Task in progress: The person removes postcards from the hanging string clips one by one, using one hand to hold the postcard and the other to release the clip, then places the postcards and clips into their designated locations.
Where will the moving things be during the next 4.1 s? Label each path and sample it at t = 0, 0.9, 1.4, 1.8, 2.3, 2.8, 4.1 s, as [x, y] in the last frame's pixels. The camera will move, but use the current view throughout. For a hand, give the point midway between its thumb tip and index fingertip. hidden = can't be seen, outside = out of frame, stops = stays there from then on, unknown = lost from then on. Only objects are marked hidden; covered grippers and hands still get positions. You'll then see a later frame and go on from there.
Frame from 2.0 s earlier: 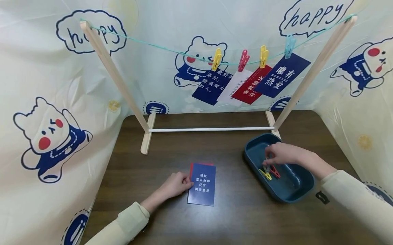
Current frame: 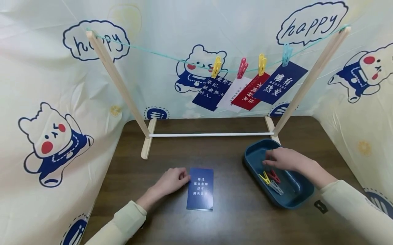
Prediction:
left hand: [182, 180] [188, 129] [184, 102] [191, 97] [194, 96] [194, 96] [187, 97]
right hand: [259, 164] [252, 120] [237, 82] [220, 63] [211, 59] [210, 64] [212, 60]

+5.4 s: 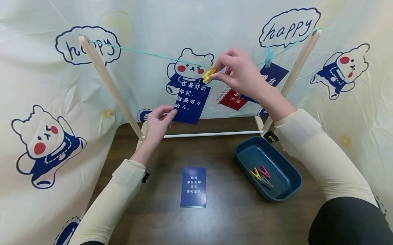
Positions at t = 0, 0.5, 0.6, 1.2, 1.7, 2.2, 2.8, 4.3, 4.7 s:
blue postcard with large four-line text: [191, 103] [196, 118] [197, 123] [195, 150] [193, 169] [194, 183] [192, 185] stops
yellow clothespin: [209, 76] [223, 97] [224, 102] [234, 126] [239, 141] [243, 152] [251, 163] [256, 174] [256, 174]
left hand: [170, 110] [175, 126] [177, 131] [178, 157] [177, 173] [177, 185] [177, 187] [178, 181] [184, 156]
right hand: [208, 74] [221, 98] [223, 104] [230, 129] [235, 143] [238, 154] [244, 162] [248, 168] [246, 152]

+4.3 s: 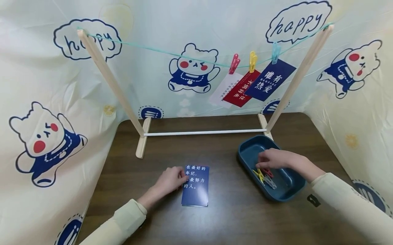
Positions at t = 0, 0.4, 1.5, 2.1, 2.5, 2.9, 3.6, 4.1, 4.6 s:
white postcard: [224, 90] [224, 90] [225, 89] [225, 89] [225, 89] [225, 88] [222, 85] [214, 86] [205, 89]
left hand: [180, 180] [187, 155] [207, 95] [212, 94] [212, 95] [209, 93] [205, 92] [195, 92] [186, 96]
right hand: [252, 167] [250, 152] [235, 62] [229, 58] [229, 59] [231, 60] [233, 54] [233, 51] [235, 58]

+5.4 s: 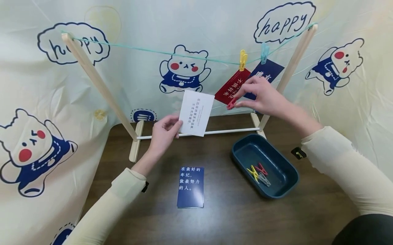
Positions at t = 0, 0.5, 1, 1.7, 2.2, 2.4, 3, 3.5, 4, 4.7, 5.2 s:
white postcard: [196, 114] [196, 145] [193, 168] [191, 184] stops
red clothespin: [232, 103] [239, 121] [246, 142] [252, 159] [260, 179] [262, 182] [265, 185] stops
left hand: [177, 120] [178, 151] [178, 173] [174, 191] [172, 194] [172, 194] [173, 190] [181, 163] [200, 137] [208, 99] [213, 95]
right hand: [232, 103] [238, 121] [240, 143] [246, 165] [253, 176] [253, 176] [248, 171] [246, 156] [248, 129] [248, 90] [240, 55]

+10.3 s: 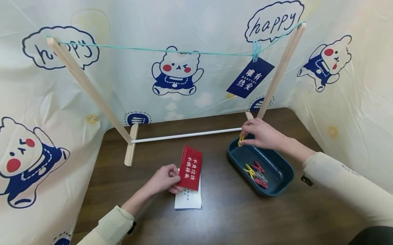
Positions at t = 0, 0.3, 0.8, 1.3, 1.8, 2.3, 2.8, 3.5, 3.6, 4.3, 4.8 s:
red postcard: [190, 169] [188, 177] [187, 183] [188, 186] stops
yellow clothespin: [241, 140] [242, 149] [251, 157] [264, 173] [269, 173] stops
left hand: [175, 178] [174, 185] [171, 194] [170, 197] [170, 199] [170, 200] [172, 187] [194, 152] [197, 146] [214, 110] [223, 96]
right hand: [236, 142] [236, 151] [244, 159] [255, 171] [254, 171] [252, 168] [249, 159] [255, 128] [256, 124] [260, 66] [252, 41]

